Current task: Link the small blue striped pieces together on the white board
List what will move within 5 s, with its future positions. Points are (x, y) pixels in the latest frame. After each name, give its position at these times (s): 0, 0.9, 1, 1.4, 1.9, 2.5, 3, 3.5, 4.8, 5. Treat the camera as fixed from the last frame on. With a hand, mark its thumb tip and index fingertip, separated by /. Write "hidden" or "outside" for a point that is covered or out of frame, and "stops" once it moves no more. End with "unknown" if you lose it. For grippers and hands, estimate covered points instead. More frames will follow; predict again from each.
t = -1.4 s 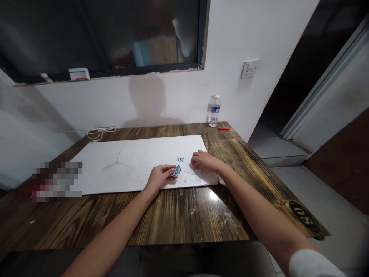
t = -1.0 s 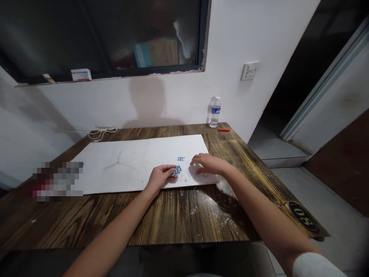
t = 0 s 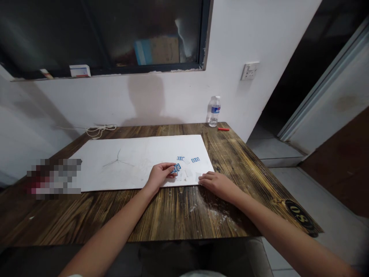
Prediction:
right hand: (203, 185)/(199, 184) (181, 157)/(182, 156) (179, 157)/(180, 157) (178, 161)/(180, 164) (180, 162)/(181, 165) (179, 162)/(180, 164) (202, 180)/(201, 169) (210, 185)/(202, 175) (185, 167)/(184, 165) (182, 167)/(184, 166)

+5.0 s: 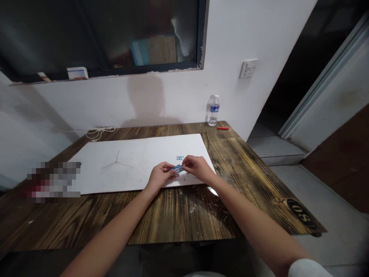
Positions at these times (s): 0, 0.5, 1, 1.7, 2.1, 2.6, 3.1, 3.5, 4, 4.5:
right hand: (181, 168)/(183, 166) (185, 168)/(187, 166) (198, 178)/(196, 174) (188, 166)/(182, 164) (180, 171)/(183, 165) (179, 172)/(184, 169) (198, 159)/(195, 156) (196, 162)/(194, 161) stops

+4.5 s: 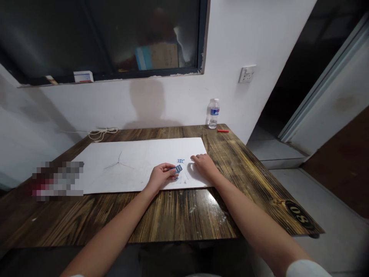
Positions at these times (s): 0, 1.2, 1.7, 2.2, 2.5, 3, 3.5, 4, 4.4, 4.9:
right hand: (196, 164)/(192, 161) (187, 164)/(182, 160) (187, 167)/(188, 168) (189, 165)/(184, 164) (190, 164)/(185, 160) (190, 169)/(184, 162) (190, 169)/(185, 162) (184, 160)/(185, 159) (182, 166)/(183, 165) (198, 160)/(199, 160)

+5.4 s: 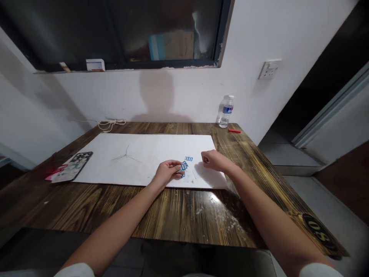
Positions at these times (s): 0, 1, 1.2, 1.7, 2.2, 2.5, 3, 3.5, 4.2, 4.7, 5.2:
bunch of blue striped pieces: (184, 165) (186, 167) (186, 173) (186, 172) (185, 167) (184, 167) (185, 166) (185, 166) (182, 166) (182, 163) (173, 156)
small blue striped piece: hidden hidden hidden hidden (206, 164) (206, 162) (206, 162) (200, 159) (186, 165) hidden hidden
left hand: (182, 166)/(180, 164) (185, 167)/(184, 166) (186, 169)/(187, 169) (187, 171)/(187, 168) (184, 168)/(182, 164) (183, 167)/(181, 163) (183, 168)/(181, 163) (184, 167)/(181, 163) (181, 162)/(181, 162) (181, 164)/(179, 160) (172, 158)/(170, 154)
right hand: (207, 164)/(205, 164) (192, 172)/(192, 170) (193, 172)/(192, 171) (191, 173)/(189, 174) (206, 161)/(205, 157) (207, 167)/(206, 161) (207, 166)/(207, 161) (201, 157)/(202, 157) (187, 166)/(190, 168) (191, 163)/(193, 163) (199, 180)/(195, 174)

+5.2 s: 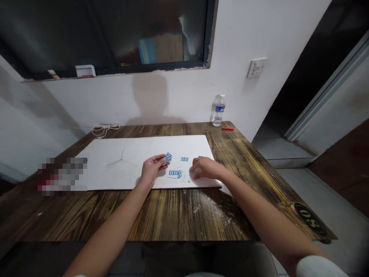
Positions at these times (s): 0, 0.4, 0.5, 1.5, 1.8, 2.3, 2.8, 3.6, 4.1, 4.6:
bunch of blue striped pieces: (168, 158) (167, 158) (168, 158) (169, 160) (170, 159) (170, 160) (177, 172) (177, 166) (170, 160) (169, 159)
left hand: (167, 159)/(165, 156) (167, 159)/(165, 156) (167, 159)/(165, 156) (169, 160)/(166, 157) (169, 160)/(166, 157) (170, 161)/(168, 158) (179, 171)/(180, 167) (176, 166)/(175, 162) (168, 161)/(167, 157) (167, 161)/(166, 157)
right hand: (195, 179)/(192, 174) (196, 180)/(198, 179) (197, 180)/(197, 178) (195, 173)/(191, 171) (193, 174)/(188, 169) (189, 168)/(186, 170) (182, 173)/(177, 172) (188, 166)/(183, 161) (203, 180)/(200, 170) (204, 179)/(201, 173)

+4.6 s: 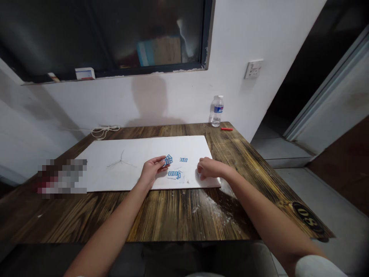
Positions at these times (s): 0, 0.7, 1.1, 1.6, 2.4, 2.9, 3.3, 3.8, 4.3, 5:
bunch of blue striped pieces: (168, 160) (168, 160) (169, 160) (171, 162) (178, 170) (174, 167) (172, 161) (169, 161) (174, 163) (179, 167)
small blue striped piece: hidden hidden hidden hidden hidden hidden hidden (180, 176) (178, 169) (181, 166)
left hand: (167, 161)/(165, 158) (167, 161)/(166, 158) (167, 162)/(166, 158) (169, 163)/(168, 159) (178, 168)/(178, 164) (175, 164)/(177, 161) (170, 161)/(169, 157) (168, 161)/(167, 157) (173, 164)/(172, 160) (177, 168)/(178, 162)
right hand: (203, 179)/(200, 174) (199, 168)/(193, 165) (195, 169)/(196, 164) (193, 162)/(189, 160) (182, 170)/(178, 168) (179, 172)/(176, 168) (181, 172)/(179, 165) (182, 182)/(184, 178) (181, 169)/(181, 170) (180, 167)/(187, 172)

